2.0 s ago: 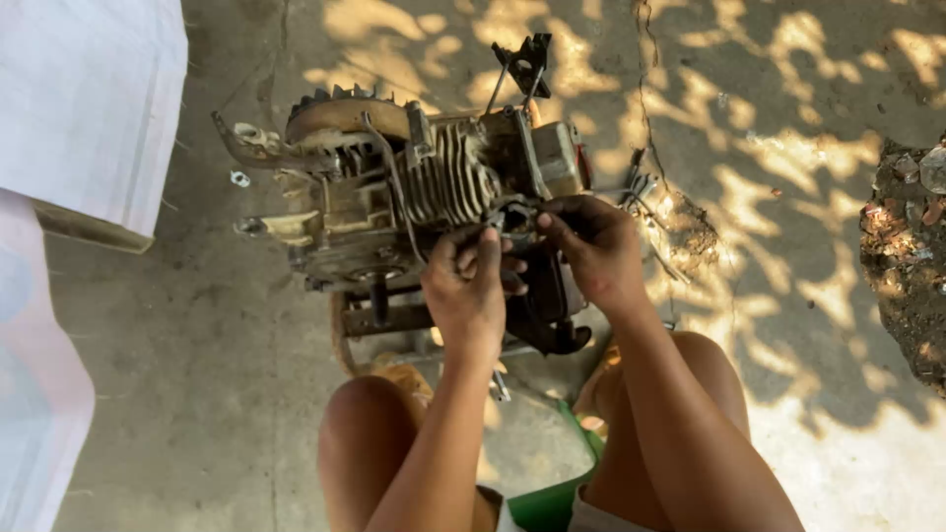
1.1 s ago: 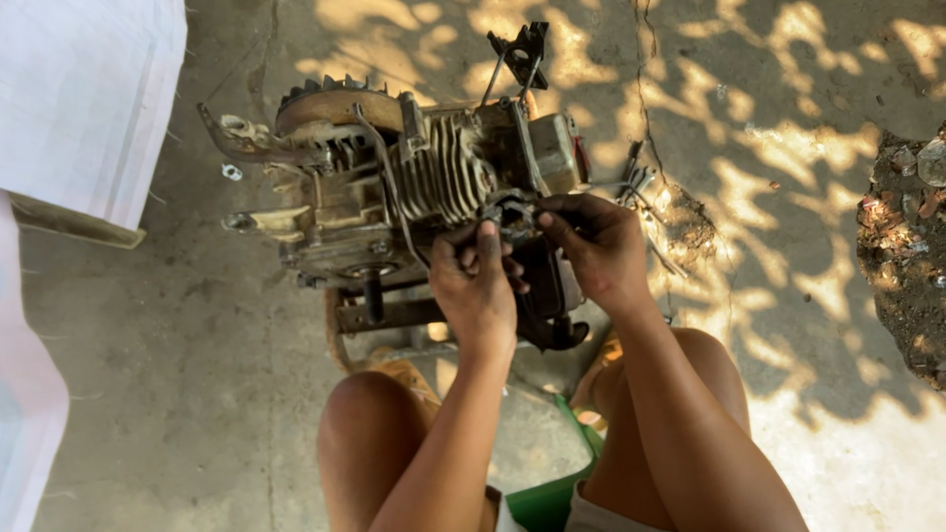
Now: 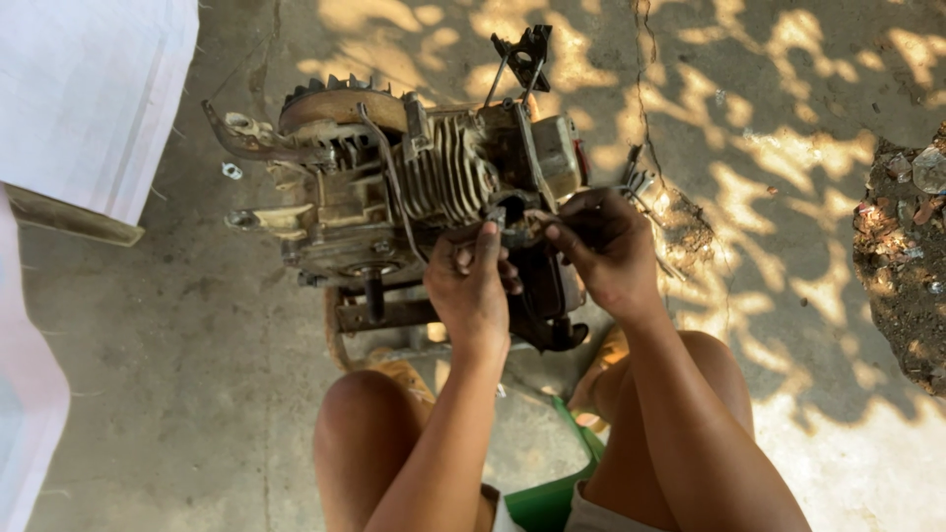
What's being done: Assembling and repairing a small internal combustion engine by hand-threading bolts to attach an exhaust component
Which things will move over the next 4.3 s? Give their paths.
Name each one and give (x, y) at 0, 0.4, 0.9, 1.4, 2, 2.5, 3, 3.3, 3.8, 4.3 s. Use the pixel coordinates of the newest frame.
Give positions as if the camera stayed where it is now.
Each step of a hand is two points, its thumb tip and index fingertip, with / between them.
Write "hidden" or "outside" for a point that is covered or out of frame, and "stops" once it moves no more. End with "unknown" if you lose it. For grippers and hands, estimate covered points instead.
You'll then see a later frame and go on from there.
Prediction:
left hand: (485, 230)/(490, 248) (485, 226)/(488, 246) (493, 227)/(496, 229) (494, 227)/(501, 231) (509, 237)/(501, 221) (487, 236)/(496, 208) (488, 229)/(486, 217) (486, 234)/(488, 224) (488, 234)/(490, 224) (477, 229)/(456, 220)
right hand: (550, 230)/(563, 213) (549, 214)/(558, 209) stops

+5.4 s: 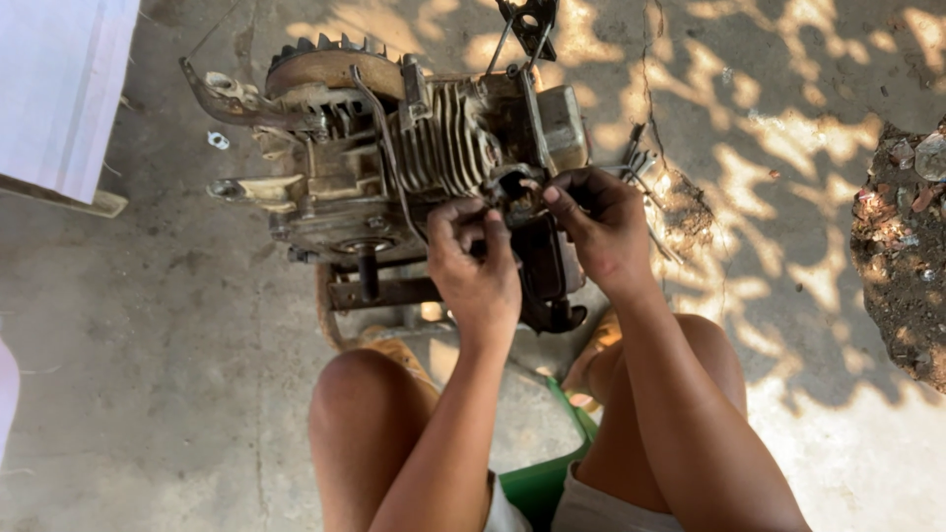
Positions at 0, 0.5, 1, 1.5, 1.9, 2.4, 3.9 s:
small metal exhaust gasket: (517, 191) (517, 190) (525, 215) (526, 207) (524, 200) (523, 203) (529, 210)
left hand: (483, 218)/(475, 213) (486, 217)/(483, 210) (510, 229)/(506, 224) (535, 235)/(518, 206) (523, 229)/(514, 197) (522, 239)/(515, 202) (522, 239)/(512, 222)
right hand: (546, 192)/(551, 195) (546, 193)/(552, 196) (541, 212)/(542, 215) (550, 218)/(550, 211) (541, 209)/(543, 206) (543, 204)/(544, 213) (549, 204)/(551, 207)

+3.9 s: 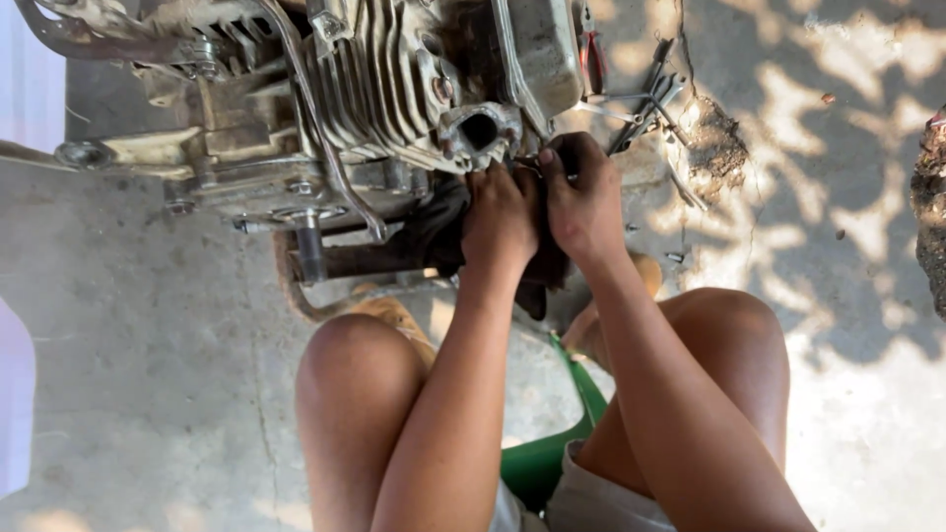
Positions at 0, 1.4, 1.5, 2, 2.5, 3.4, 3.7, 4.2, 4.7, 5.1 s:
small metal exhaust gasket: (525, 161) (529, 166) (530, 166) (535, 161) (549, 161) (498, 185) (481, 188) (459, 160) (458, 159) (466, 163)
left hand: (518, 194)/(507, 175) (525, 201)/(533, 181) (521, 201)/(528, 178) (534, 187)/(531, 185) (540, 194)/(539, 168) (393, 189)/(389, 181) (402, 208)/(398, 198) (417, 196)/(418, 177) (420, 185)/(422, 158) (425, 185)/(425, 162)
right hand: (546, 154)/(549, 157) (554, 153)/(552, 161) (555, 154)/(557, 161) (559, 153)/(559, 159) (576, 145)/(573, 149) (519, 173)/(516, 185) (512, 174)/(509, 183) (494, 169)/(505, 167) (500, 162)/(503, 158) (501, 168)/(508, 158)

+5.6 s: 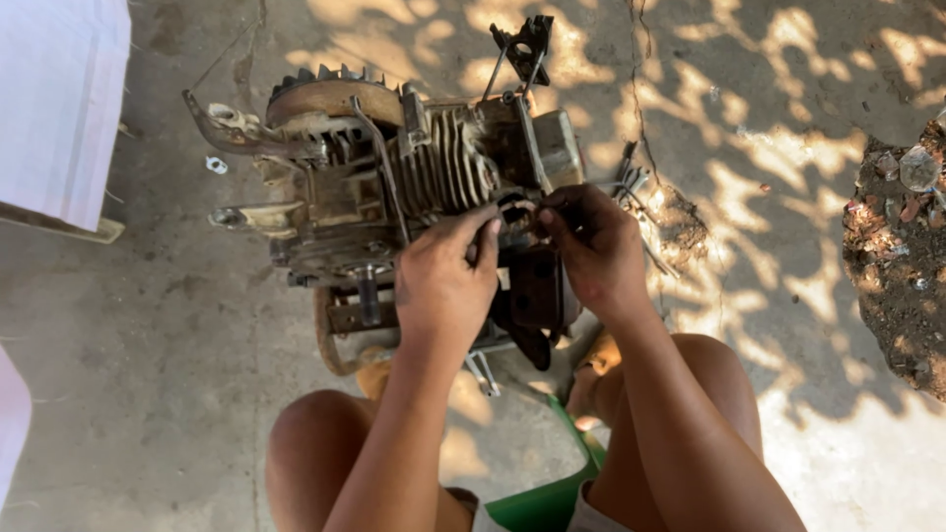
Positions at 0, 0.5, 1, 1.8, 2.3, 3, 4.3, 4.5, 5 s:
left hand: (493, 219)/(493, 202) (490, 222)/(491, 200) (494, 232)/(492, 201) (498, 230)/(488, 201) (497, 225)/(493, 200) (500, 223)/(494, 194) (504, 228)/(492, 209) stops

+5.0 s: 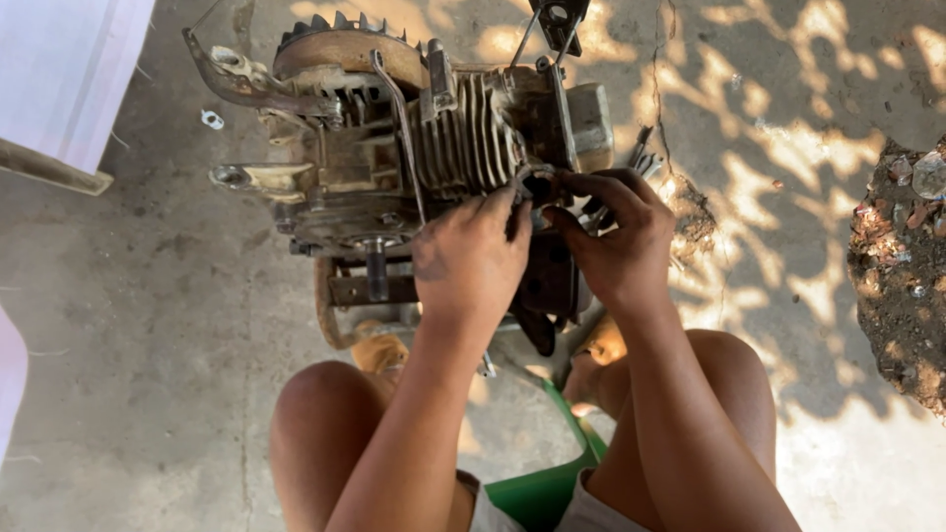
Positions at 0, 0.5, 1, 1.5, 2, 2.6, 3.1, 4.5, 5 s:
left hand: (530, 210)/(515, 192) (517, 208)/(507, 179) (512, 205)/(510, 177) (512, 212)/(513, 173) (516, 208)/(514, 172) (524, 211)/(514, 175) (527, 210)/(516, 179) (506, 204)/(519, 151) (507, 206)/(517, 148)
right hand: (543, 206)/(564, 180) (549, 199)/(566, 181) (545, 199)/(562, 179) (532, 207)/(544, 157) (533, 199)/(545, 154) (533, 196)/(550, 151) (531, 208)/(540, 152) (538, 214)/(543, 151) (546, 202)/(553, 147)

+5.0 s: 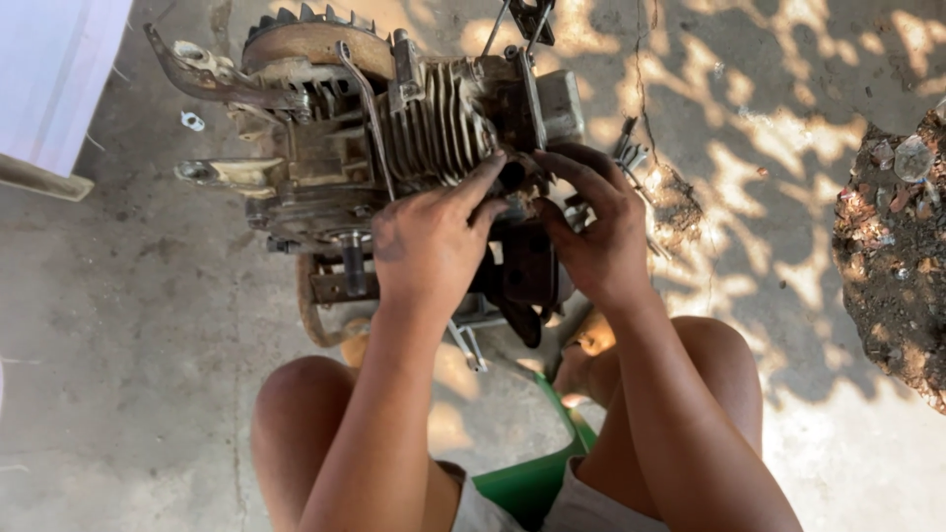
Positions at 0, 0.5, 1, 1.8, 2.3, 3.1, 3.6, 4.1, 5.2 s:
small metal exhaust gasket: (514, 174) (518, 169) (517, 169) (500, 194) stops
rusty brown muffler: (529, 265) (529, 265) (529, 265) (526, 236) (519, 241) (527, 244) (557, 244) (578, 247) (591, 212)
left hand: (494, 199)/(502, 141) (478, 187)/(503, 157) (484, 187)/(504, 159) (518, 247)/(494, 223) (506, 255)/(483, 226) (489, 240)/(497, 219) (483, 230)/(492, 227) (494, 252)/(496, 253) (532, 272)/(514, 238)
right hand: (532, 194)/(537, 139) (537, 186)/(564, 146) (539, 182)/(563, 145) (520, 257)/(550, 209) (518, 262)/(548, 205) (524, 254)/(553, 209) (562, 237)/(597, 201) (626, 224)/(620, 191) (651, 237)/(614, 190)

